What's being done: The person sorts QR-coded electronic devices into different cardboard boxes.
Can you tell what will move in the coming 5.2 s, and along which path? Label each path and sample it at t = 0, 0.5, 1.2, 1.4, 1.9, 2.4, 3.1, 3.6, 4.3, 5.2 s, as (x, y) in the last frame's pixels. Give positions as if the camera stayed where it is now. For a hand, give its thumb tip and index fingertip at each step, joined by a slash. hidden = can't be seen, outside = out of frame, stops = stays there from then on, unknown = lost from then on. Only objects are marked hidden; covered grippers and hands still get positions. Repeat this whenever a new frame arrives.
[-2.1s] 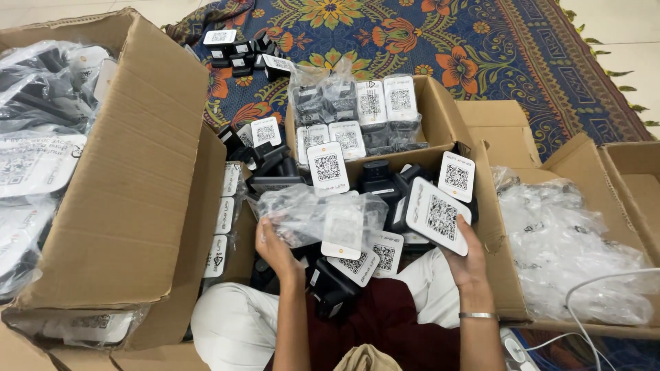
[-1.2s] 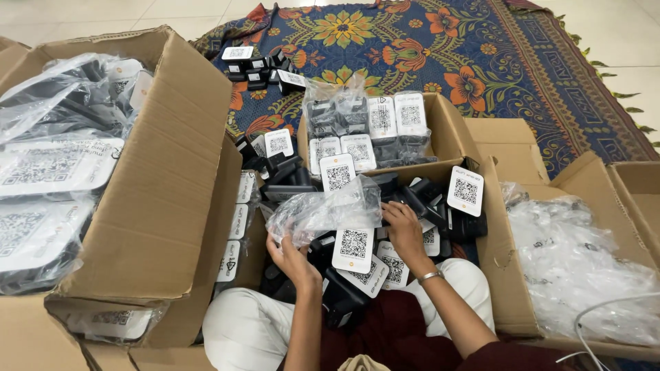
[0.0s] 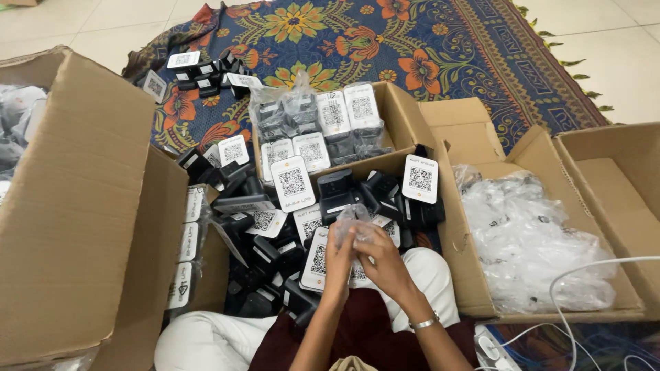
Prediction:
clear plastic bag: (354, 224) (420, 231) (477, 224) (481, 211) hidden hidden hidden hidden hidden hidden
black QR-code device with white face: (300, 111) (300, 111) (300, 111) (300, 111) (300, 111) (300, 111) (304, 71) (328, 189) (311, 233) (309, 242)
clear plastic bag: (300, 103) (300, 103) (300, 103) (300, 103) (300, 103) (300, 103) (304, 61) (326, 183) (310, 231) (321, 242)
left hand: (357, 231)/(354, 220) (418, 238)/(404, 209) (451, 257)/(444, 234) (438, 255)/(429, 234) (385, 208)/(380, 193) (316, 132)/(317, 109) (305, 108)/(319, 94) (320, 192)/(309, 179) (272, 235)/(282, 223) (274, 243)/(285, 233)
right hand: (361, 254)/(353, 244) (429, 252)/(426, 234) (459, 231)/(455, 228) (471, 225)/(468, 223) (379, 167)/(374, 162) (355, 176)/(347, 161) (357, 176)/(349, 159) (358, 182)/(348, 158) (357, 245)/(347, 240) (363, 238)/(355, 233)

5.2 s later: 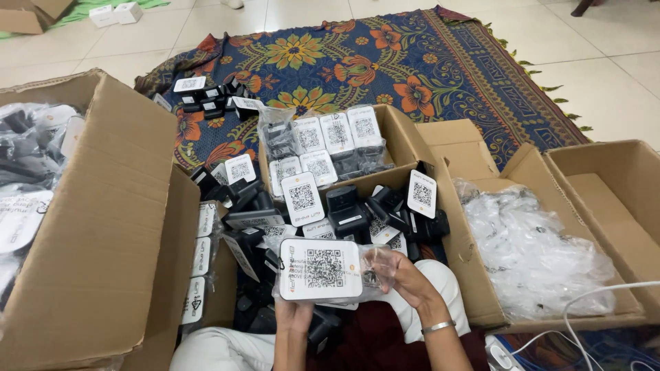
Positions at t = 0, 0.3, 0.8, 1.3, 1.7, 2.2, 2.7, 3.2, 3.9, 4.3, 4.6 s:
black QR-code device with white face: (320, 269) (339, 271) (350, 264) (365, 254) (395, 227) (316, 225) (314, 253) (313, 266) (312, 285) stops
clear plastic bag: (332, 269) (342, 271) (348, 264) (313, 264) (282, 252) (261, 251) (277, 255) (320, 256) (382, 249) (477, 223) (466, 240)
left hand: (283, 270)/(293, 260) (297, 264)/(312, 253) (309, 253)/(313, 235) (278, 257)/(284, 263) (239, 272)/(236, 260) (239, 281)/(224, 267) (254, 277)/(246, 262) (310, 263)/(311, 246) (378, 253)/(372, 234) (423, 255)/(424, 234) (414, 257)/(417, 237)
right hand: (374, 265)/(364, 260) (367, 277)/(360, 263) (380, 259)/(372, 247) (390, 248)/(380, 247) (417, 238)/(409, 232) (333, 242)/(325, 226) (337, 277)/(319, 256) (332, 270)/(326, 252) (391, 252)/(390, 238) (470, 237)/(468, 218) (453, 254)/(451, 251)

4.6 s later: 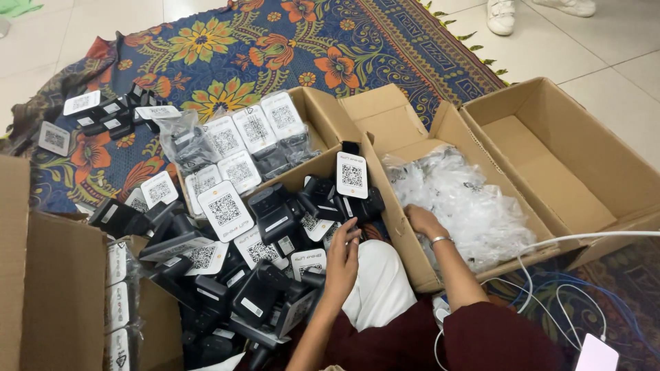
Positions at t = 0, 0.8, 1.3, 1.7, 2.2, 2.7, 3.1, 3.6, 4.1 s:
black QR-code device with white face: (239, 171) (239, 171) (239, 171) (230, 159) (233, 165) (220, 199) (257, 270) (229, 286) (251, 297)
clear plastic bag: (239, 171) (239, 171) (239, 171) (230, 159) (233, 165) (226, 208) (261, 275) (229, 286) (253, 296)
left hand: (356, 240)/(355, 219) (285, 207)/(281, 188) (260, 160)/(229, 154) (258, 169)/(225, 157) (256, 169)/(247, 167) (220, 201)/(221, 200) (250, 252)/(269, 244) (227, 262)/(225, 245) (262, 282)/(250, 250)
right hand: (405, 219)/(403, 217) (292, 184)/(280, 169) (291, 189)/(276, 171) (289, 188)/(276, 172) (291, 187)/(279, 171) (278, 199)/(282, 178) (297, 242)/(295, 228) (282, 268)/(278, 242) (295, 245)/(292, 244)

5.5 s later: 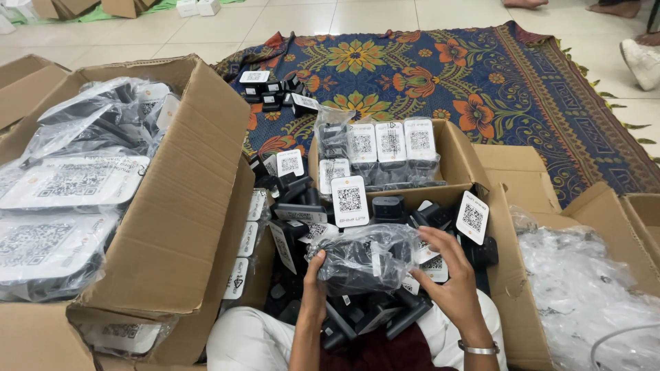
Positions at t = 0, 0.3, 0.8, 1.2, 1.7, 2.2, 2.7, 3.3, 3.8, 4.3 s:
black QR-code device with white face: (363, 264) (360, 264) (355, 262) (367, 271) (373, 271) (374, 275) (386, 288) (430, 282) (435, 251) (397, 253)
clear plastic bag: (369, 260) (369, 259) (367, 256) (375, 267) (378, 268) (374, 268) (379, 269) (341, 267) (285, 200) (277, 192)
left hand: (319, 253)/(333, 248) (316, 252)/(333, 249) (314, 249)/(330, 245) (327, 251)/(342, 249) (337, 252)/(342, 242) (327, 252)/(346, 248) (348, 252)/(358, 248) (278, 246)/(289, 241) (246, 227)/(241, 218) (268, 226)/(246, 217)
right hand: (411, 269)/(417, 237) (415, 270)/(420, 267) (435, 259)/(431, 255) (417, 270)/(417, 260) (403, 299)/(411, 237) (402, 279)/(406, 247) (404, 278)/(404, 254) (446, 266)/(445, 252) (468, 251)/(464, 241) (425, 251)/(422, 243)

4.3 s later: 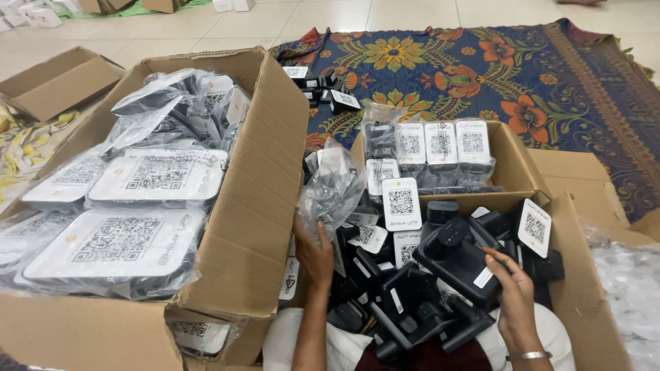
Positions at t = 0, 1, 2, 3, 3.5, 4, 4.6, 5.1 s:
black QR-code device with white face: (459, 260) (350, 190) (350, 198) stops
clear plastic bag: (330, 189) (321, 190) (421, 288) (595, 257) (596, 277) (606, 249) stops
left hand: (320, 224)/(297, 213) (343, 219)/(321, 202) (410, 303)/(424, 280) (525, 289)/(531, 259) (580, 306)/(587, 277) (526, 282)/(530, 256) (451, 256)/(450, 230) (426, 219)/(420, 200)
right hand: (490, 260)/(485, 251) (361, 194)/(363, 184) (415, 282)/(406, 277) (568, 274)/(576, 258) (567, 279)/(562, 298) (566, 299)/(597, 290) (421, 225)/(432, 187) (419, 223)/(422, 200)

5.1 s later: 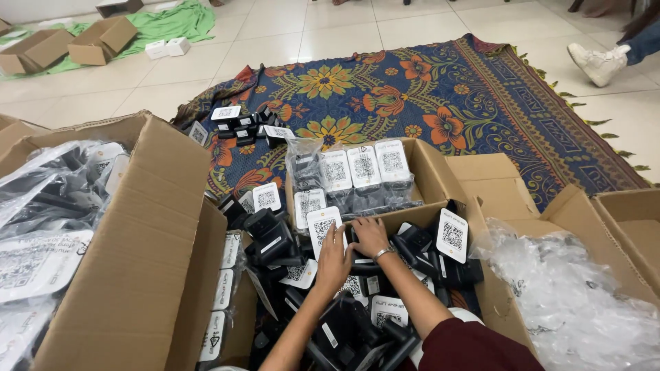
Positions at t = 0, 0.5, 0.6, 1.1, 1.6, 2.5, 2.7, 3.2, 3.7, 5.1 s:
black QR-code device with white face: (306, 171) (306, 171) (306, 171) (306, 171) (306, 171) (307, 169) (297, 158) (342, 226) (308, 275) (352, 286)
clear plastic bag: (305, 163) (305, 163) (305, 163) (305, 163) (305, 163) (305, 162) (296, 152) (338, 228) (308, 272) (360, 262)
left hand: (350, 244)/(342, 225) (350, 270)/(347, 242) (351, 272)/(347, 244) (342, 239)/(344, 216) (343, 209)/(341, 202) (313, 183)/(313, 180) (305, 178)/(307, 168) (305, 224)/(312, 214) (281, 270)/(289, 256) (374, 289)/(331, 258)
right hand: (352, 246)/(351, 222) (352, 248)/(353, 225) (353, 248)/(353, 224) (352, 248)/(352, 224) (351, 249)/(351, 226) (353, 250)/(351, 228) (353, 249)/(352, 228) (348, 241)/(347, 222) (373, 269)/(378, 255) (409, 291)/(371, 259)

